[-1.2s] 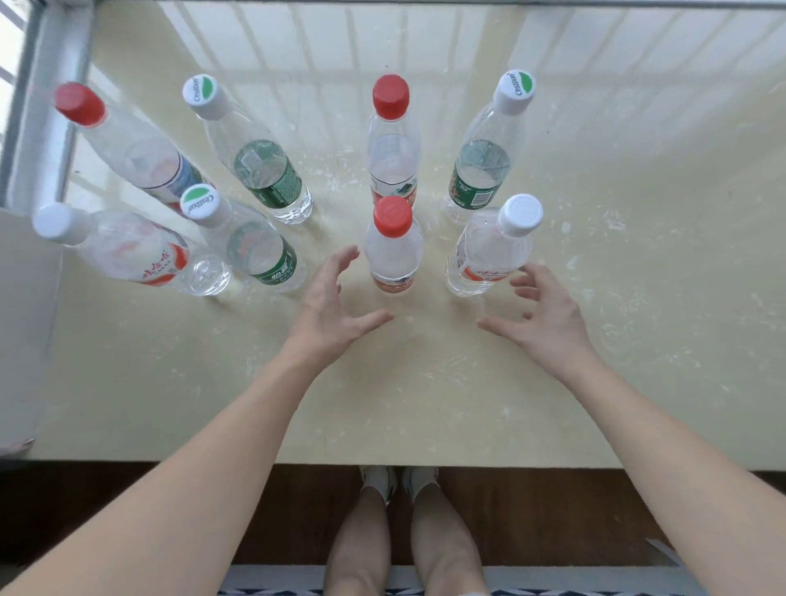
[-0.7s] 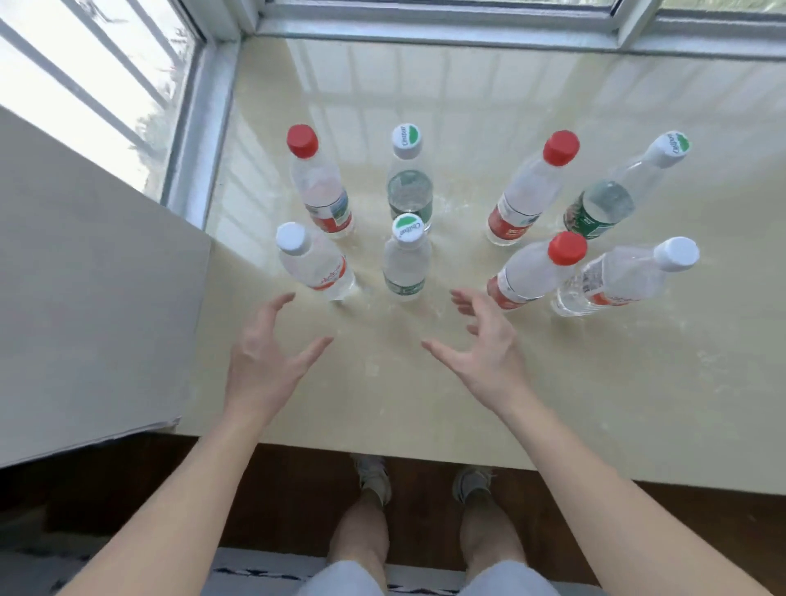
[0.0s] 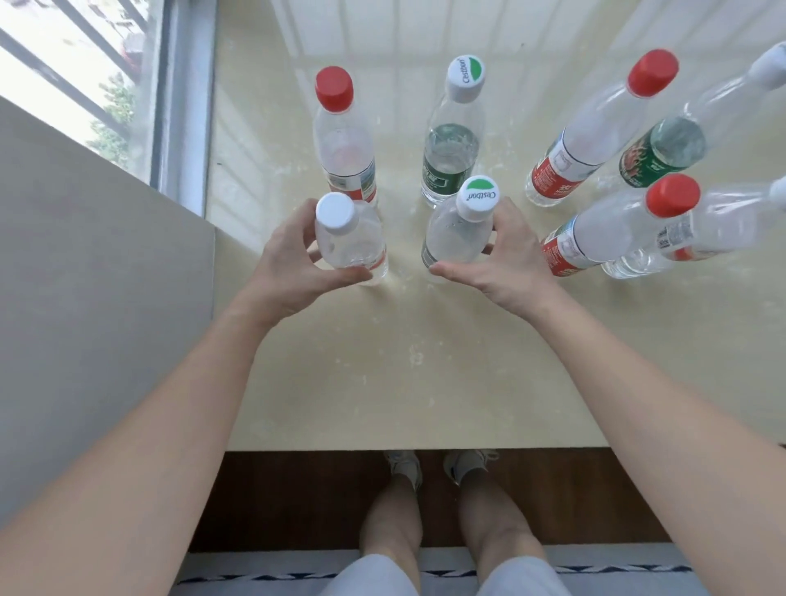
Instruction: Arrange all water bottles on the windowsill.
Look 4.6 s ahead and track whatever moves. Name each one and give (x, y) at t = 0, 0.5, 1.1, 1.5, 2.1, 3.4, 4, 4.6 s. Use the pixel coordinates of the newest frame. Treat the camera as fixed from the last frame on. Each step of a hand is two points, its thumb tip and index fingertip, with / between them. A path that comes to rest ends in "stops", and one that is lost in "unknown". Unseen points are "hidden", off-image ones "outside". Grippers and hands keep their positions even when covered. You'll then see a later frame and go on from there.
left hand: (372, 272)/(348, 218) (368, 280)/(351, 220) (342, 296)/(328, 229) (318, 190)/(285, 131) (364, 159)/(339, 111) (348, 133)/(304, 20) (711, 79)/outside (643, 142)/(606, 77)
right hand: (431, 266)/(459, 209) (430, 278)/(457, 224) (459, 289)/(476, 209) (493, 170)/(518, 105) (415, 150)/(456, 118) (448, 151)/(499, 17) outside (675, 155)/(693, 87)

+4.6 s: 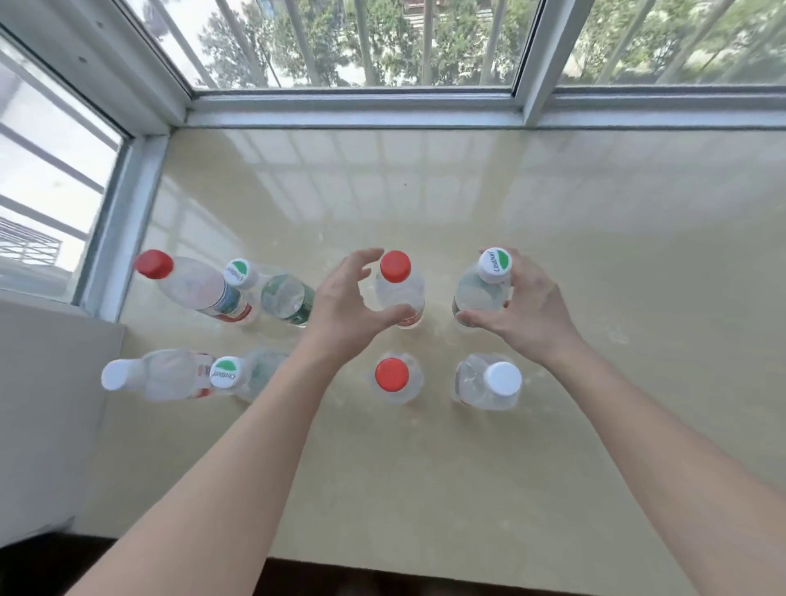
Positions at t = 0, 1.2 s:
left hand: (413, 311)/(388, 254) (419, 318)/(402, 268)
right hand: (458, 316)/(481, 258) (457, 325)/(482, 285)

